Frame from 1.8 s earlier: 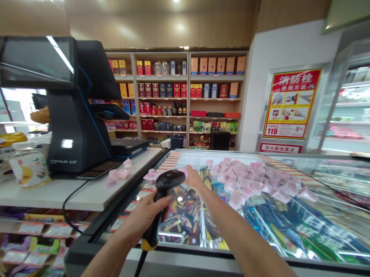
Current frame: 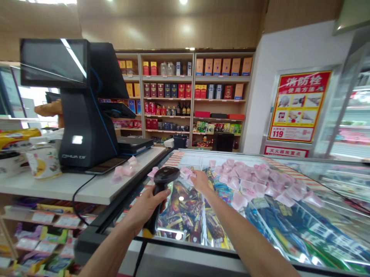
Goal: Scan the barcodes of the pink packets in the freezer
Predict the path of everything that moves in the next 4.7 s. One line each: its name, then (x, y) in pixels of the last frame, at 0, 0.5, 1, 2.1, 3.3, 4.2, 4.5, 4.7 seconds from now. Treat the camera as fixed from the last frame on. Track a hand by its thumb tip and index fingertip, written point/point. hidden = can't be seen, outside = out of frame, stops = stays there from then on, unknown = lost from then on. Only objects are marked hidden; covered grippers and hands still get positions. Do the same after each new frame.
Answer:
black and yellow barcode scanner: (160, 194) (180, 201) (187, 206) (161, 200) (185, 203) (177, 199) (176, 200) (171, 199)
pink jelly packet: hidden hidden (222, 176) (193, 178) hidden hidden hidden hidden
left hand: (172, 189)/(168, 197) (191, 196)/(185, 208) (200, 201)/(193, 212) (173, 195)/(168, 204) (197, 200)/(190, 209) (190, 199)/(183, 207) (188, 199)/(182, 207) (184, 197)/(177, 204)
right hand: (193, 177)/(192, 173) (220, 185)/(213, 176) (224, 178)/(222, 180) (193, 178)/(194, 174) (223, 167)/(223, 167) (218, 164)/(217, 165) (215, 163)/(214, 165) (212, 163)/(212, 165)

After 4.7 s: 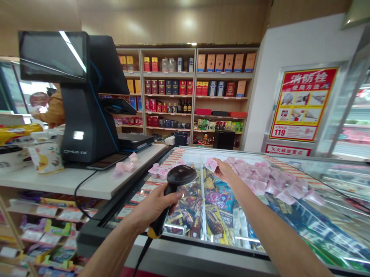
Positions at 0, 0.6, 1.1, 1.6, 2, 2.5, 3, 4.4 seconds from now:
black and yellow barcode scanner: (171, 195) (166, 191) (169, 184) (174, 185) (174, 186) (159, 183) (153, 185) (187, 190)
pink jelly packet: (212, 164) (206, 162) (210, 159) (211, 161) (212, 162) (198, 172) hidden hidden
left hand: (184, 193)/(178, 199) (178, 190)/(173, 194) (179, 184)/(174, 187) (187, 184)/(181, 191) (187, 182)/(181, 190) (171, 180)/(165, 187) (167, 181)/(160, 189) (199, 186)/(193, 193)

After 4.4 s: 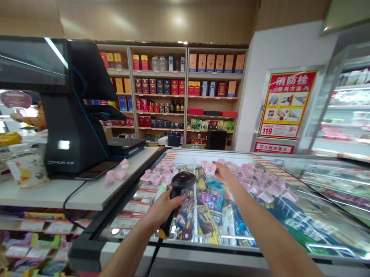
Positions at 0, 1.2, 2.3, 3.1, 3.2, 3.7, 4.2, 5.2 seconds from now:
black and yellow barcode scanner: (176, 200) (166, 195) (201, 175) (230, 183) (229, 183) (230, 186) (234, 183) (239, 178)
pink jelly packet: (211, 168) (202, 165) hidden hidden hidden hidden hidden hidden
pink jelly packet: hidden hidden hidden (191, 168) (190, 167) (187, 167) (175, 167) hidden
left hand: (186, 196)/(181, 203) (176, 192)/(171, 200) (207, 181)/(207, 171) (190, 165)/(191, 166) (188, 164)/(189, 165) (184, 164)/(185, 165) (178, 170)/(178, 170) (201, 164)/(200, 164)
right hand: (213, 163)/(213, 163) (205, 160)/(204, 162) (208, 166)/(201, 168) (223, 178)/(225, 186) stops

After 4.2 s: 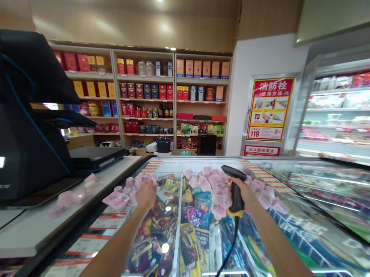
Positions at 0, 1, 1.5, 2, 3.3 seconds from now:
black and yellow barcode scanner: (216, 202) (223, 194) (206, 210) (213, 198) (221, 197)
pink jelly packet: (188, 174) (187, 176) (167, 181) (157, 184) hidden
left hand: (156, 185)/(156, 184) (185, 176)/(184, 175) (162, 179)/(165, 178) (155, 179)/(154, 178) (180, 173)/(180, 172)

